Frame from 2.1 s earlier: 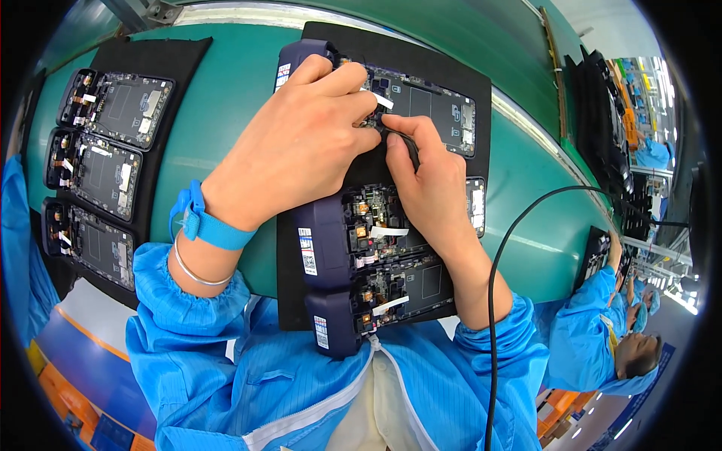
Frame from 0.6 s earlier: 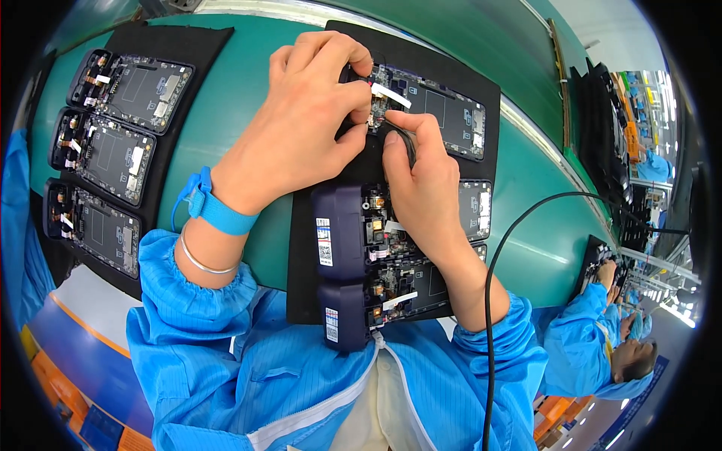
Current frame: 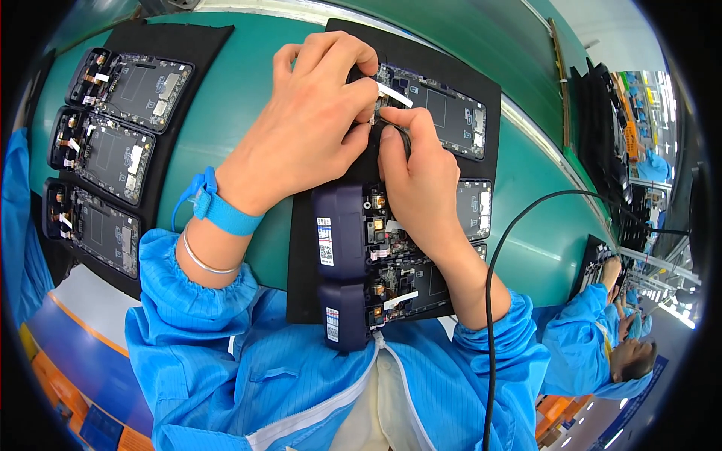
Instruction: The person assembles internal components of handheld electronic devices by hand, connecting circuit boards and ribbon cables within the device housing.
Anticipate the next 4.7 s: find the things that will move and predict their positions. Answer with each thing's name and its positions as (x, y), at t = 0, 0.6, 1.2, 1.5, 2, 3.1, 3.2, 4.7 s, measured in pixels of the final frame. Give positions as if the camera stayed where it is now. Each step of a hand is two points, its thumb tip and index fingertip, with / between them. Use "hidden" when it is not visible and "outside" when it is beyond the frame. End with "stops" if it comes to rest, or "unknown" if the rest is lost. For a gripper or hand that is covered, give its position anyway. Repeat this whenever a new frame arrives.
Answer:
small black pry tool: (399, 136) (518, 249) (531, 300) (508, 303) (451, 309) (475, 296) (467, 294) (431, 310)
black foam mat: (390, 176) (390, 176) (523, 234) (551, 229) (559, 253) stops
open navy handheld device: (394, 101) (400, 127) (548, 217) (572, 215) (579, 228) stops
open navy handheld device: (398, 222) (398, 222) (533, 260) (563, 254) (568, 270) stops
open navy handheld device: (397, 293) (397, 293) (513, 305) (549, 288) (554, 298) stops
black foam mat: (131, 156) (131, 156) (131, 156) (131, 156) (138, 133) (411, 187) stops
open navy handheld device: (92, 224) (92, 224) (92, 224) (92, 224) (105, 196) (399, 248) stops
open navy handheld device: (102, 152) (102, 152) (102, 152) (102, 152) (117, 130) (419, 172) stops
open navy handheld device: (131, 88) (131, 88) (131, 88) (131, 88) (141, 72) (438, 104) stops
left hand: (351, 123)/(350, 116) (347, 143)/(318, 50) (513, 259)/(501, 206) (550, 264)/(536, 215) (91, 234)/(93, 225) (366, 297)/(384, 287) (366, 299)/(386, 288) (371, 301)/(399, 290)
right hand: (384, 134)/(388, 124) (520, 248)/(516, 229) (545, 301)/(541, 292) (569, 284)/(565, 277) (454, 309)/(449, 303) (473, 300)/(488, 266) (465, 299)/(481, 268) (418, 295)/(425, 284)

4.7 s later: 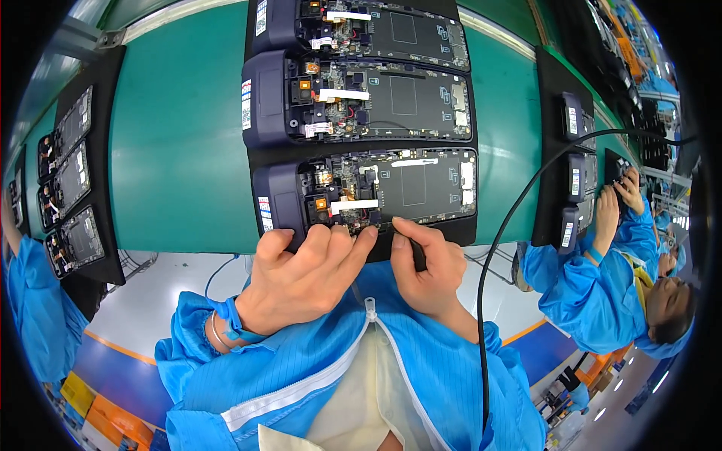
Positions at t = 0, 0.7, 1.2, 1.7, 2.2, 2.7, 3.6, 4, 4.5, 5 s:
small black pry tool: (415, 250) (407, 250) (408, 244) (388, 253) (379, 253) (380, 246) (468, 161) (423, 149) (419, 149) (409, 152)
open navy handheld device: (365, 192) (365, 193) (364, 192) (364, 190) (364, 192) (361, 192) (363, 217) stops
left hand: (341, 248)/(368, 231) (341, 260)/(366, 235) (338, 255)/(366, 231) (332, 248)/(324, 245) (330, 243)/(328, 242) (331, 245)/(328, 224) (334, 143)/(337, 121) (335, 157)/(367, 136) (331, 160)/(360, 136) (337, 156)/(356, 138)
right hand: (399, 235)/(400, 221) (390, 232)/(391, 219) (390, 230)/(392, 215) (366, 252)/(373, 226) (360, 247)/(363, 225) (368, 238)/(370, 219) (472, 163)/(473, 127) (411, 146)/(413, 128) (406, 150)/(407, 130) (392, 146)/(391, 127)

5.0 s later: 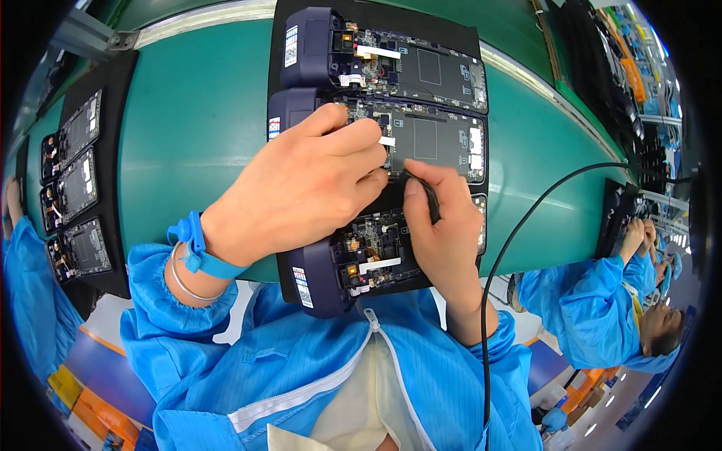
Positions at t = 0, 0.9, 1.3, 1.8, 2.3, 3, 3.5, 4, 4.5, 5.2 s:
small black pry tool: (424, 192) (410, 187) (418, 184) (392, 188) (374, 184) (473, 174) (458, 108) (442, 106) (438, 106) (423, 102)
open navy handheld device: (378, 140) (376, 139) (376, 138) (376, 139) (379, 138) (388, 159) (376, 177) stops
left hand: (358, 195)/(377, 177) (352, 195)/(367, 181) (334, 191)/(334, 182) (336, 181)/(328, 180) (334, 180)/(331, 177) (323, 177)/(293, 95) (364, 97)/(370, 80) (364, 103)/(389, 95) (366, 102)/(387, 94) (359, 103)/(382, 95)
right hand: (409, 184)/(410, 166) (396, 180)/(395, 166) (400, 186)/(398, 164) (379, 185)/(379, 166) (370, 183)/(370, 168) (484, 167)/(476, 149) (460, 99)/(455, 85) (433, 102)/(434, 91) (426, 99)/(427, 88) (412, 96)/(411, 85)

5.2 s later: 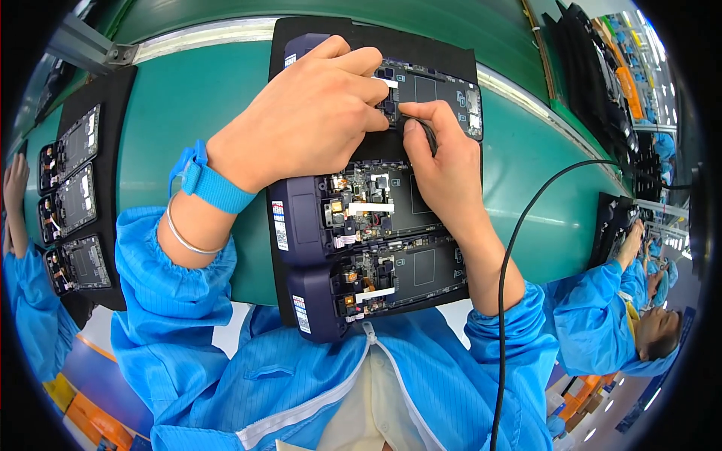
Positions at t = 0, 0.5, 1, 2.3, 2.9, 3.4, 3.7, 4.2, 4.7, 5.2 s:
small black pry tool: (420, 129) (416, 126) (406, 128) (390, 124) (446, 128) (469, 266) (529, 269) (494, 295) (441, 326) (496, 284)
black foam mat: (373, 169) (373, 169) (373, 169) (373, 169) (373, 169) (389, 175) (500, 198) (556, 205) stops
open navy handheld device: (378, 285) (378, 285) (378, 285) (378, 285) (378, 285) (408, 288) (500, 282) (561, 267) stops
open navy handheld device: (370, 207) (370, 207) (370, 207) (370, 207) (370, 207) (410, 211) (512, 223) (571, 221) stops
open navy handheld device: (380, 90) (381, 92) (380, 94) (381, 94) (386, 84) (415, 126) (528, 169) (579, 177) stops
black foam mat: (88, 189) (88, 189) (88, 189) (88, 189) (88, 189) (88, 189) (88, 189) (88, 189) (158, 201) (384, 195)
open navy handheld device: (78, 266) (78, 266) (78, 266) (78, 266) (78, 266) (78, 266) (78, 266) (78, 266) (142, 269) (379, 269)
open navy handheld device: (68, 204) (68, 204) (68, 204) (68, 204) (68, 204) (68, 204) (68, 204) (68, 204) (129, 200) (359, 176)
open navy handheld device: (70, 148) (70, 148) (70, 148) (70, 148) (70, 148) (70, 148) (70, 148) (70, 148) (126, 137) (356, 94)
left hand: (357, 131)/(380, 123) (356, 127)/(374, 121) (342, 113)/(333, 110) (341, 110)/(332, 109) (337, 94)/(329, 37) (277, 220)/(266, 159) (482, 237)/(453, 173) (104, 291)/(83, 294) (184, 306)/(180, 316) (408, 361)/(406, 352)
right hand: (408, 122)/(408, 111) (406, 120)/(406, 109) (392, 123)/(394, 111) (381, 119)/(381, 112) (444, 129)/(440, 109) (473, 269)/(470, 252) (545, 270)/(544, 257) (516, 296)/(514, 296) (444, 328)/(440, 315) (496, 286)/(499, 268)

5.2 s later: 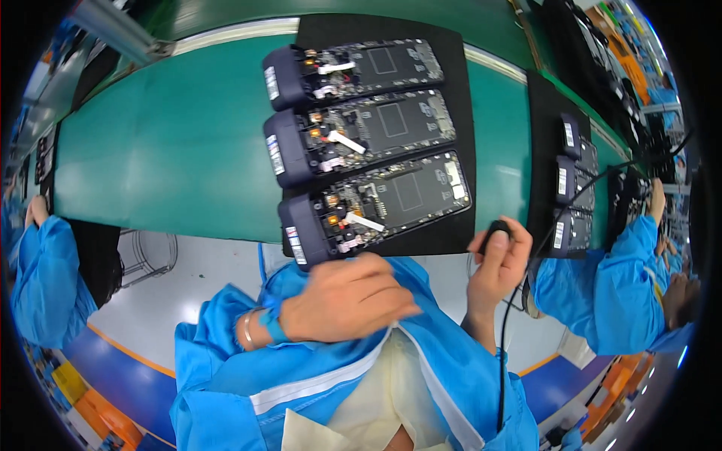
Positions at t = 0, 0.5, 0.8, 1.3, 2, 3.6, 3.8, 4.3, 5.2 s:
small black pry tool: (496, 233) (436, 223) (438, 227) (425, 234) (424, 235) (408, 241) (408, 243) (422, 238) (384, 253)
left hand: (407, 307)/(406, 298) (351, 241)/(347, 227) (343, 254)/(354, 239) (350, 259)/(375, 233) (346, 265)/(373, 234) (352, 263)/(363, 235) (352, 263)/(364, 235) (342, 265)/(352, 243) (344, 246)/(337, 245)
right hand: (496, 234)/(498, 217) (431, 224)/(437, 202) (434, 228)/(441, 207) (414, 231)/(418, 215) (413, 231)/(414, 215) (396, 236)/(395, 221) (395, 236)/(393, 221) (402, 237)/(403, 221) (372, 244)/(370, 226)

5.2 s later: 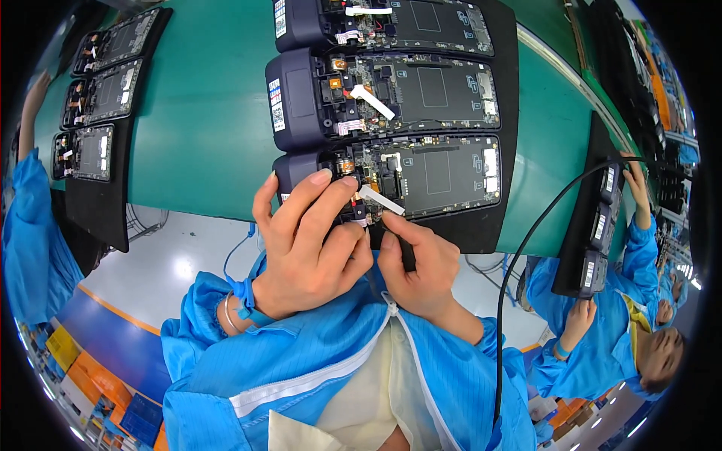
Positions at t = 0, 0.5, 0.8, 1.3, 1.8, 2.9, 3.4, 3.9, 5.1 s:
small black pry tool: (400, 246) (402, 244) (397, 246) (422, 241) (510, 205) (452, 144) (447, 146) (434, 148) (436, 142)
open navy handheld device: (387, 183) (388, 184) (387, 184) (393, 185) (401, 214) (395, 212) stops
left hand: (355, 233)/(347, 233) (357, 234)/(351, 234) (357, 234)/(351, 235) (349, 231)/(336, 195) (326, 191)/(318, 149) (366, 152)/(390, 132) (367, 153)/(389, 135) (360, 153)/(380, 136) (354, 152)/(363, 138)
right hand: (387, 232)/(389, 214) (382, 235)/(384, 215) (380, 232)/(383, 214) (409, 227)/(412, 206) (507, 212)/(512, 186) (439, 144)/(441, 124) (431, 141)/(433, 122) (419, 144)/(418, 123) (421, 143)/(419, 121)

